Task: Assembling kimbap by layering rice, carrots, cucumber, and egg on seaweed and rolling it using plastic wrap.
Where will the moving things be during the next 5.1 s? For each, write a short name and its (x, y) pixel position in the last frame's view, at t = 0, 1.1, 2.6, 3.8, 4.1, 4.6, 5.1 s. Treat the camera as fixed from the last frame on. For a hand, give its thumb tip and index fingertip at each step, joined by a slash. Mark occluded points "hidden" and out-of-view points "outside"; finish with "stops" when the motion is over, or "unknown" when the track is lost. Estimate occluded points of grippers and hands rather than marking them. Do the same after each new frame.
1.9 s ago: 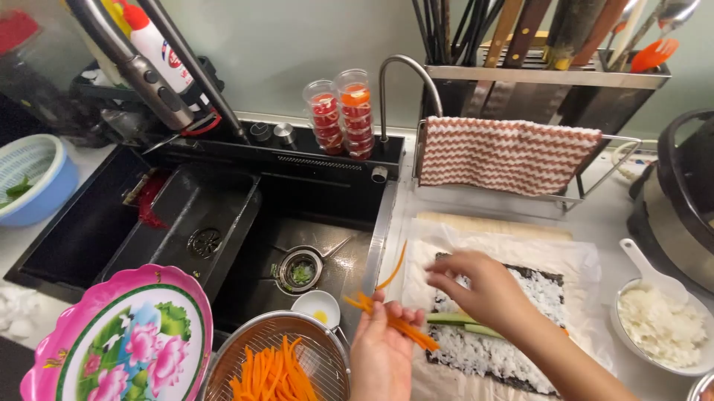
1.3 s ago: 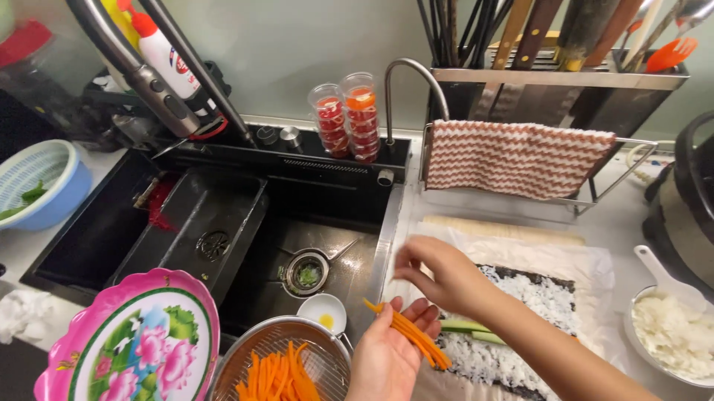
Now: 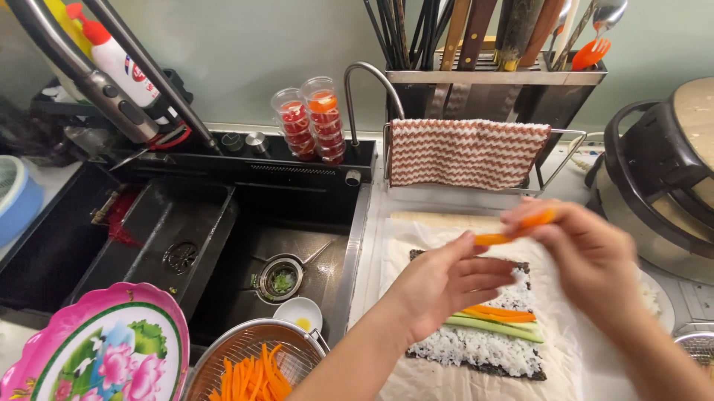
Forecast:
bunch of carrot strips: (513, 228) (434, 297) (449, 305) (449, 305) (449, 305) (449, 305) hidden
few carrot strips: hidden hidden hidden hidden hidden (449, 308) (502, 279)
left hand: (470, 233)/(501, 247) (406, 296)/(412, 289) (286, 396)/(277, 381) (402, 288)/(417, 280) (451, 321)/(486, 325) (451, 294)/(474, 302) (517, 292)/(503, 300)
right hand: (533, 224)/(520, 228) (439, 306)/(436, 284) (520, 286)/(502, 280) (490, 321)/(467, 305) (482, 329)/(465, 304) (510, 316)/(503, 300) (518, 291)/(503, 275)

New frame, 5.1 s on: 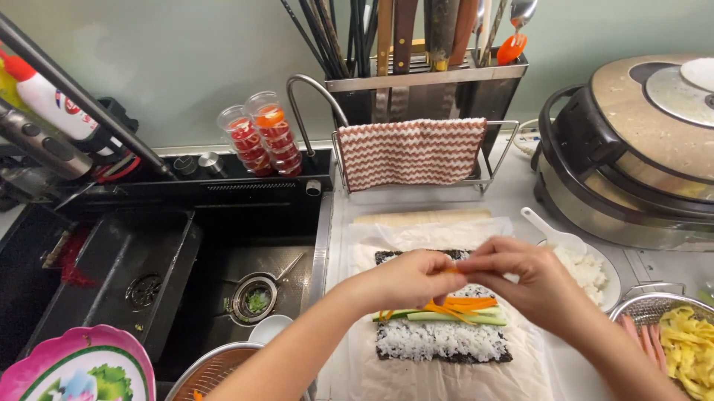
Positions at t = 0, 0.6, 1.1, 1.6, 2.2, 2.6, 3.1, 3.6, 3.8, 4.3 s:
few carrot strips: (452, 271) (458, 300) (448, 300) hidden hidden hidden hidden hidden hidden hidden
thin carrot strips: hidden hidden hidden hidden hidden hidden hidden (312, 359) (383, 347) (409, 328)
left hand: (466, 281)/(456, 291) (435, 309)/(421, 293) (440, 300)/(427, 297) (263, 333)/(268, 332) outside outside/(265, 400) outside/(259, 400) (297, 372)/(296, 372) (375, 360)/(369, 364) (404, 335)/(395, 323)
right hand: (468, 280)/(452, 267) (474, 311)/(472, 294) (465, 307)/(457, 295) (443, 310)/(434, 295) (456, 302)/(448, 288) (488, 280)/(481, 265) (480, 290)/(473, 276) (437, 315)/(422, 303) (390, 359)/(369, 327) (420, 333)/(410, 324)

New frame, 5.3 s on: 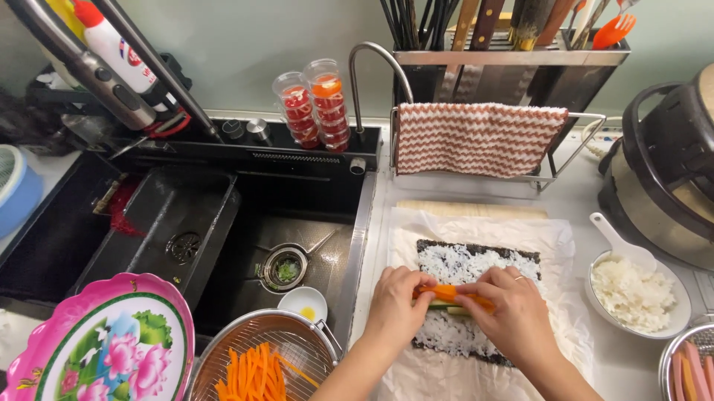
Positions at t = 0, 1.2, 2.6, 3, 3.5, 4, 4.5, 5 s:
thin carrot strips: (446, 292) (468, 294) hidden hidden hidden hidden hidden hidden
orange-brown sausage strip: hidden hidden hidden hidden hidden outside (661, 343) (558, 329)
left hand: (434, 294)/(433, 287) (458, 289)/(455, 282) (477, 303)/(473, 287) (486, 305)/(482, 278) (469, 303)/(470, 283) (470, 306)/(469, 287) (433, 281)/(444, 261) (405, 306)/(412, 296)
right hand: (459, 298)/(459, 291) (479, 310)/(473, 291) (595, 319)/(585, 303) outside (712, 385)/outside (694, 385)/(703, 395) (654, 335)/(646, 318) (427, 316)/(431, 312)

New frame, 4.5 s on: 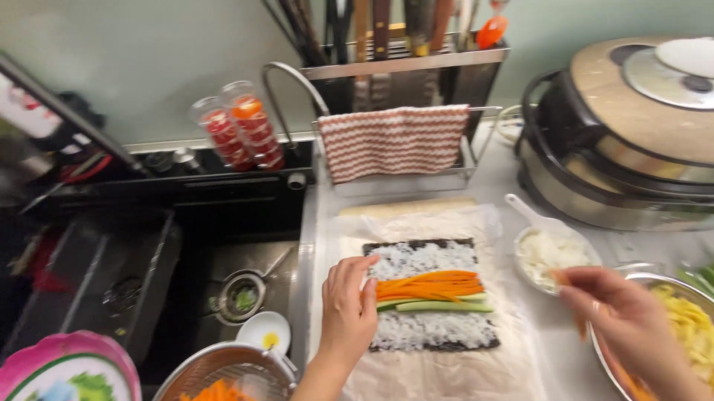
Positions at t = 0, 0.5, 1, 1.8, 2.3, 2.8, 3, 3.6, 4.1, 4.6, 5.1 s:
orange-brown sausage strip: (572, 301) (489, 306) (414, 311) (424, 312) (424, 312) hidden hidden hidden hidden hidden hidden
orange-brown sausage strip: hidden hidden hidden hidden (630, 327) (416, 307) (445, 306) stops
left hand: (371, 282)/(379, 261) (350, 312)/(356, 301) (401, 313)/(394, 311) (410, 314)/(403, 314) (410, 308)/(407, 311) (417, 323)/(418, 294) (422, 315)/(421, 301) (424, 312)/(419, 309) (432, 313)/(426, 307) (435, 315)/(425, 301) (428, 315)/(417, 297)
right hand: (565, 295)/(559, 281) (373, 318)/(377, 313) (415, 313)/(421, 297) (615, 334)/(612, 320) (635, 304)/(637, 290) (419, 310)/(417, 307) (453, 320)/(457, 290) (477, 316)/(478, 306) (507, 310)/(508, 299) (678, 321)/(699, 314) (685, 324)/(694, 308)

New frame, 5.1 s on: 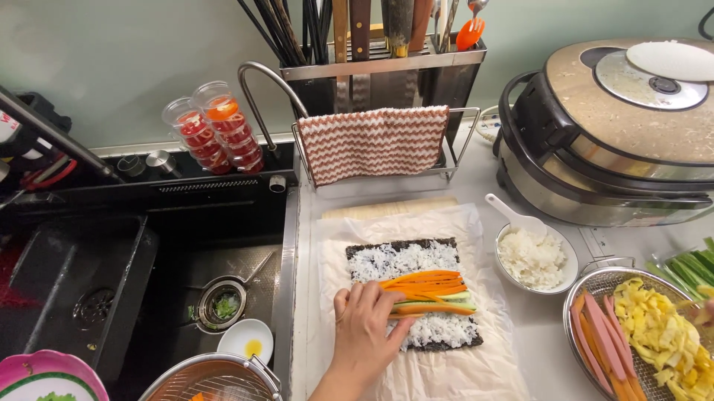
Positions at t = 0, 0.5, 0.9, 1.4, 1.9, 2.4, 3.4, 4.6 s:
yellow egg strips: (705, 295) (449, 293) (437, 279) (404, 308) (399, 310) (363, 289) (362, 290) (372, 311)
left hand: (411, 318)/(400, 300) (456, 327)/(439, 280) (401, 330)/(404, 331) (386, 308)/(389, 287) (386, 300)/(397, 294) (369, 290)/(372, 281) (357, 291)/(381, 268) (345, 320)/(362, 292)
right hand: (655, 314)/(663, 299) (472, 293)/(470, 292) (440, 278)/(444, 281) (414, 306)/(418, 306) (404, 294)/(413, 293) (376, 287)/(363, 282) (388, 296)/(378, 266) (378, 311)/(375, 297)

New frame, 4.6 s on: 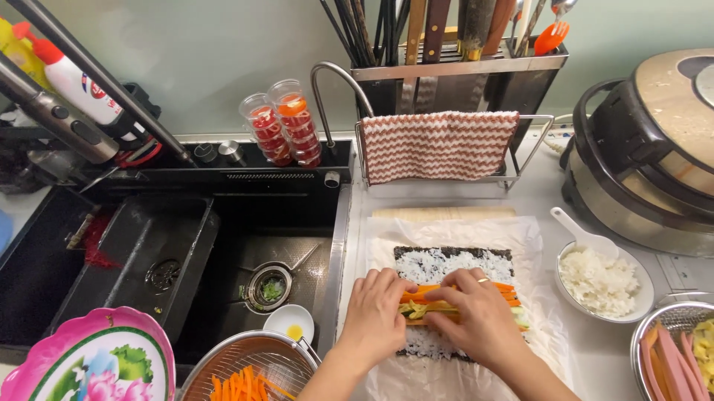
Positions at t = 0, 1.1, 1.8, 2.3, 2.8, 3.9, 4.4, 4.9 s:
yellow egg strips: (422, 311) (445, 304) stops
long yellow egg strips: hidden hidden outside outside outside (506, 280) (488, 285) (481, 296)
left hand: (393, 316)/(412, 292) (429, 310)/(426, 298) (429, 309)/(428, 294) (431, 309)/(431, 297) (527, 314)/(531, 280) (485, 255)/(492, 260) (491, 251)/(512, 280) (505, 270)/(510, 288)
right hand: (427, 312)/(425, 298) outside outside unknown

